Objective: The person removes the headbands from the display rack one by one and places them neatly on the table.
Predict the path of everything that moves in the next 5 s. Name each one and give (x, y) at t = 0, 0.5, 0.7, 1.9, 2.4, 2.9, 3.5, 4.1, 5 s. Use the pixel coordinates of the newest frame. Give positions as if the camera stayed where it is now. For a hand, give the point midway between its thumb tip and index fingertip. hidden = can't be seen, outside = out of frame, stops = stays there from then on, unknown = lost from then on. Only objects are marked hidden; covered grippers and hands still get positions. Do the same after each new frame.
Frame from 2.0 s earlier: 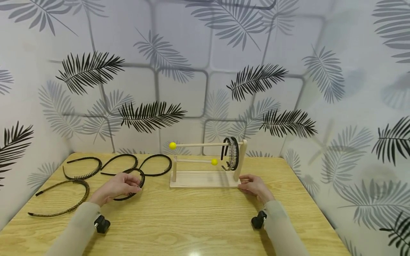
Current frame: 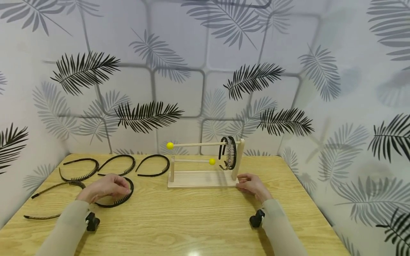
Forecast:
left hand: (137, 187) (150, 178) (156, 177) (177, 167) (187, 164) (199, 161) (208, 159) (222, 158) (229, 157)

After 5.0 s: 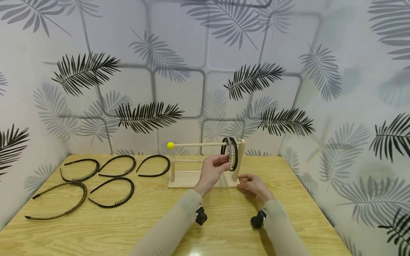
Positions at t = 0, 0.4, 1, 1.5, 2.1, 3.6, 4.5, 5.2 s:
gray patterned toothed headband: (226, 152) (222, 151) (210, 153) (199, 154) (188, 153) (170, 152) (158, 158) (156, 171)
left hand: (229, 157) (226, 155) (214, 151) (203, 150) (193, 149) (173, 144) (165, 156) (162, 176)

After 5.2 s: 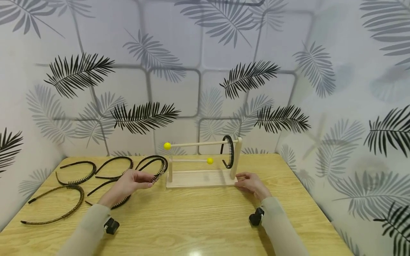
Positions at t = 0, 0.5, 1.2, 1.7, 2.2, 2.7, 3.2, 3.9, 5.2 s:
gray patterned toothed headband: (153, 171) (154, 189) (151, 199) stops
left hand: (160, 176) (156, 196) (150, 207) (155, 201) (166, 187) (179, 177) (190, 175) (207, 167) (225, 162)

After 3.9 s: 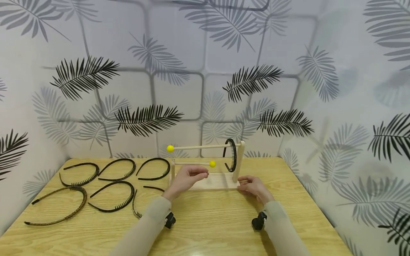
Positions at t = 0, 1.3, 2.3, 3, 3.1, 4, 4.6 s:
thick black toothed headband: (231, 155) (231, 155) (231, 155) (221, 154) (221, 154) (201, 154) (189, 156)
left hand: (209, 170) (227, 165) (234, 161) (226, 160) (224, 158) (204, 156) (191, 156)

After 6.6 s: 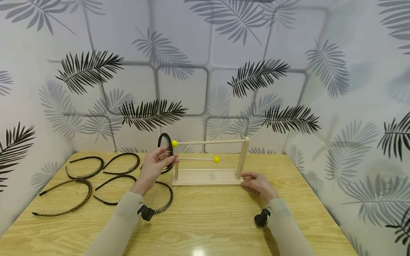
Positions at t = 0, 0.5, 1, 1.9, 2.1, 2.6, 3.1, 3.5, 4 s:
thick black toothed headband: (166, 151) (163, 151) (161, 152) (171, 163) (175, 166) (183, 176) (191, 190) (195, 198) (194, 202)
left hand: (177, 149) (174, 150) (173, 152) (185, 166) (187, 170) (194, 183) (199, 198) (200, 205) (197, 211)

